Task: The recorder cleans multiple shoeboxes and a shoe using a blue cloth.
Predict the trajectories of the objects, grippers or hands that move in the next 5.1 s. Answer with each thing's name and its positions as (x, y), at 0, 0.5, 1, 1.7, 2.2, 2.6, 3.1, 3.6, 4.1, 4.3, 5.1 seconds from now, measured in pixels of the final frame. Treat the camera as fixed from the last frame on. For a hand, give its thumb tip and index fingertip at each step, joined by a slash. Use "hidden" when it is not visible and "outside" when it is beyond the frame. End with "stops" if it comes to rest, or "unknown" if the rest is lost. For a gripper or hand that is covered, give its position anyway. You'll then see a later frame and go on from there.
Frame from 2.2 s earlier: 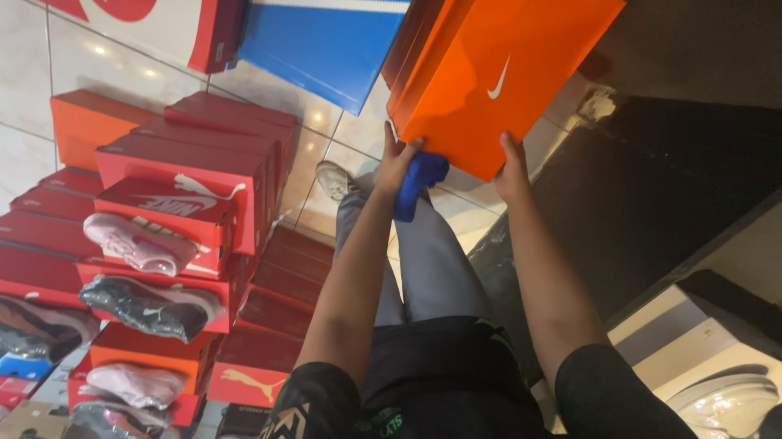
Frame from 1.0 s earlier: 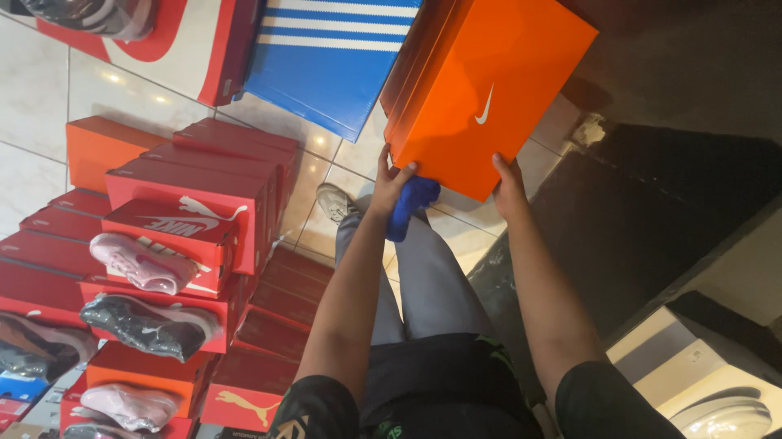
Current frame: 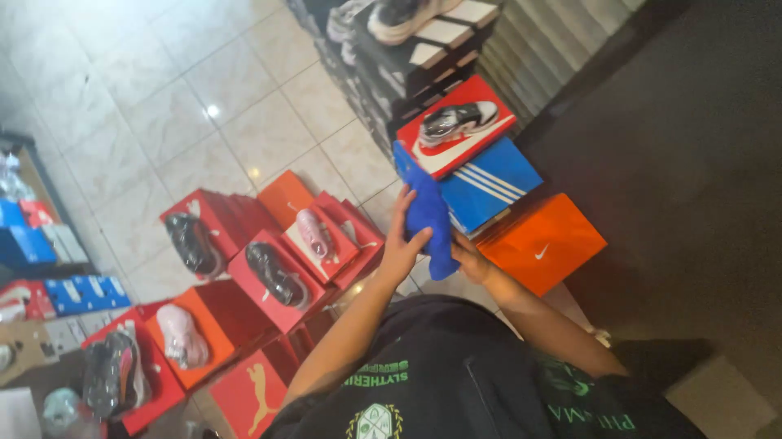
blue cloth: (428, 217) (413, 258) (483, 231) (474, 200) (462, 206) (467, 196) (458, 212) (446, 220) (378, 226) (327, 262) (501, 419)
left hand: (432, 228)/(415, 190) (417, 275)/(402, 226) (473, 229)/(471, 192) (487, 236)/(474, 186) (439, 192)/(440, 192) (443, 173)/(442, 147) (442, 203)/(435, 166) (426, 206)/(425, 176) (348, 228)/(343, 198) (310, 280)/(290, 256) (527, 415)/(520, 412)
right hand: (446, 246)/(435, 226) (418, 272)/(413, 264) (482, 235)/(477, 218) (476, 206)/(486, 176) (467, 226)/(471, 192) (471, 222)/(476, 184) (465, 240)/(469, 198) (455, 250)/(457, 202) (389, 245)/(376, 200) (341, 273)/(310, 249) outside/(496, 437)

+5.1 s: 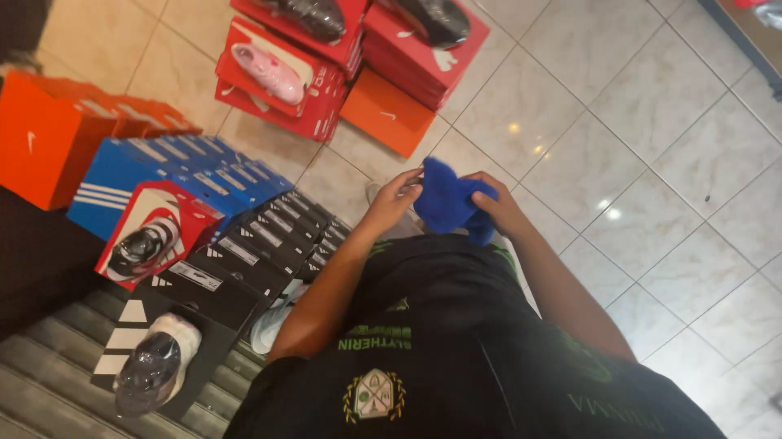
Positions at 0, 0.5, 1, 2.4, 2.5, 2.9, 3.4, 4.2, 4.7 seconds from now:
orange Nike shoebox: (387, 113) (387, 113) (318, 57) (325, 58) (311, 24) outside outside outside outside
blue cloth: (452, 201) (390, 180) (374, 149) (413, 165) (420, 152) (484, 12) outside outside outside
left hand: (420, 186)/(421, 169) (333, 162)/(329, 159) (338, 118)/(323, 99) (317, 106)/(301, 111) (302, 91)/(283, 94) outside outside outside outside
right hand: (467, 195)/(459, 183) (382, 164)/(383, 162) (369, 137)/(372, 131) (400, 134)/(401, 152) (406, 123)/(407, 135) outside outside outside outside

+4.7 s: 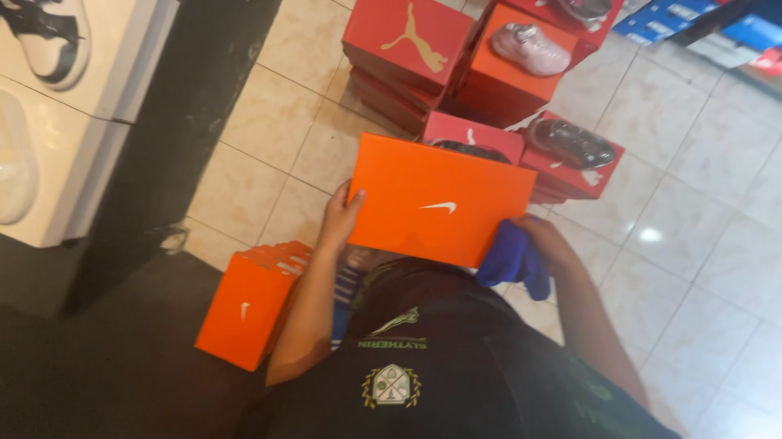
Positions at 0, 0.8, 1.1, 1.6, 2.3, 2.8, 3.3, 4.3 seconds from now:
orange Nike shoebox: (439, 202) (396, 177) (397, 164) (407, 128) (429, 37) (453, 11) outside outside
blue cloth: (513, 259) (455, 253) (453, 242) (453, 215) (458, 127) (482, 94) outside outside
left hand: (365, 189)/(356, 178) (330, 143)/(328, 132) (330, 136)/(327, 125) (341, 93)/(339, 91) (372, 13)/(368, 11) outside outside outside
right hand: (509, 216)/(506, 218) (458, 215)/(457, 214) (458, 198)/(462, 194) (460, 176)/(459, 177) (465, 87)/(468, 96) (493, 51)/(492, 69) (469, 33)/(488, 14) outside

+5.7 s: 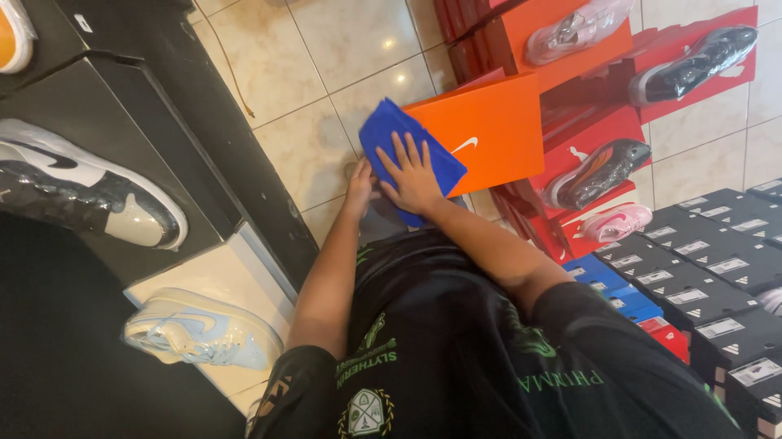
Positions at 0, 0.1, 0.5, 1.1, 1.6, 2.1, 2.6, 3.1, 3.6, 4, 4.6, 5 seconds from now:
orange Nike shoebox: (464, 144) (461, 143) (461, 143) (461, 143) (461, 143) (461, 143) (456, 135) stops
blue cloth: (409, 159) (441, 162) (452, 125) (504, 105) (519, 123) (418, 164) (431, 122) (508, 102) (418, 123) (479, 105) (511, 97) (400, 126)
left hand: (369, 157)/(370, 151) (368, 172)/(368, 159) (355, 187)/(354, 171) (361, 185)/(364, 173) (362, 183)/(362, 173) (356, 182)/(357, 174) (367, 152)/(373, 144) (401, 129)/(370, 130) (394, 130)/(369, 131) (396, 127)/(369, 139) (396, 126)/(373, 135) (390, 136)/(372, 130)
right hand: (382, 185)/(376, 149) (414, 185)/(411, 150) (415, 141)/(421, 101) (465, 113)/(481, 70) (485, 142)/(496, 103) (394, 191)/(387, 159) (398, 133)/(404, 99) (486, 80)/(491, 65) (377, 103)/(387, 109) (441, 82)/(448, 87) (479, 69)/(485, 78) (358, 103)/(367, 113)

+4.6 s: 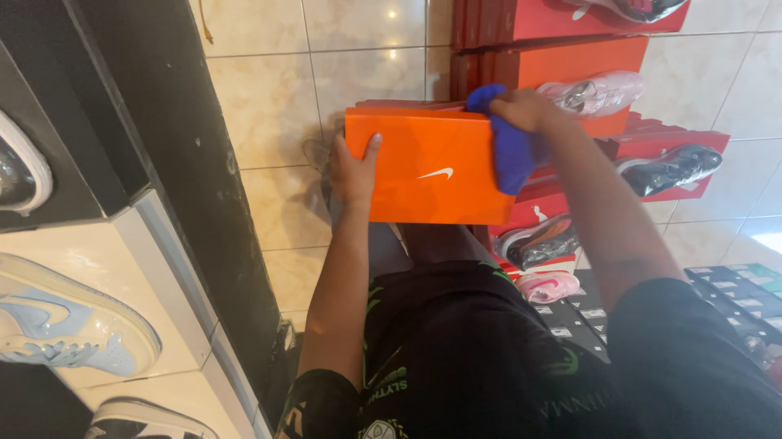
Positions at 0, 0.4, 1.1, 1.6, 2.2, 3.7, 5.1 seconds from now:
orange Nike shoebox: (433, 168) (437, 169) (436, 164) (433, 164) (436, 150) (454, 148) (454, 147)
blue cloth: (510, 140) (380, 134) (410, 134) (509, 153) (453, 179) (447, 148) (513, 194)
left hand: (376, 134)/(347, 134) (367, 142)/(348, 127) (376, 132)/(348, 131) (354, 123)/(344, 121) (307, 116)/(340, 109) (365, 124)/(332, 102) (371, 119)/(333, 99)
right hand: (486, 100)/(488, 108) (338, 95)/(346, 106) (370, 102)/(377, 104) (479, 160)/(486, 124) (418, 180)/(435, 148) (408, 156)/(423, 116) (506, 163)/(505, 139)

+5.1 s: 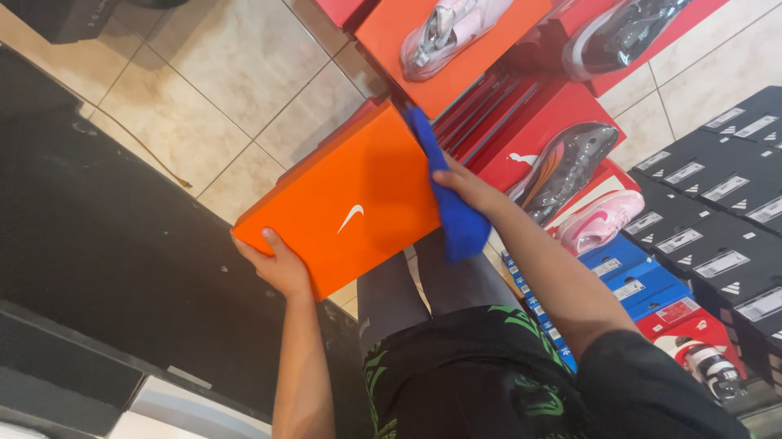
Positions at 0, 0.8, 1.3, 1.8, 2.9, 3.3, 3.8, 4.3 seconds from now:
orange Nike shoebox: (347, 207) (363, 214) (392, 201) (370, 204) (364, 215) (361, 212) (364, 207) (367, 208)
blue cloth: (452, 195) (476, 225) (502, 210) (450, 177) (436, 208) (430, 230) (442, 159) (434, 227)
left hand: (271, 224)/(233, 230) (291, 229)/(250, 234) (359, 174)/(339, 149) (336, 211)/(311, 193) (328, 217)/(305, 203) stops
right hand: (415, 177)/(410, 142) (453, 216)/(452, 181) (517, 212)/(512, 191) (453, 167)/(457, 135) (422, 203)/(427, 170) (409, 233)/(412, 199) (434, 138)/(430, 117) (419, 233)/(420, 200)

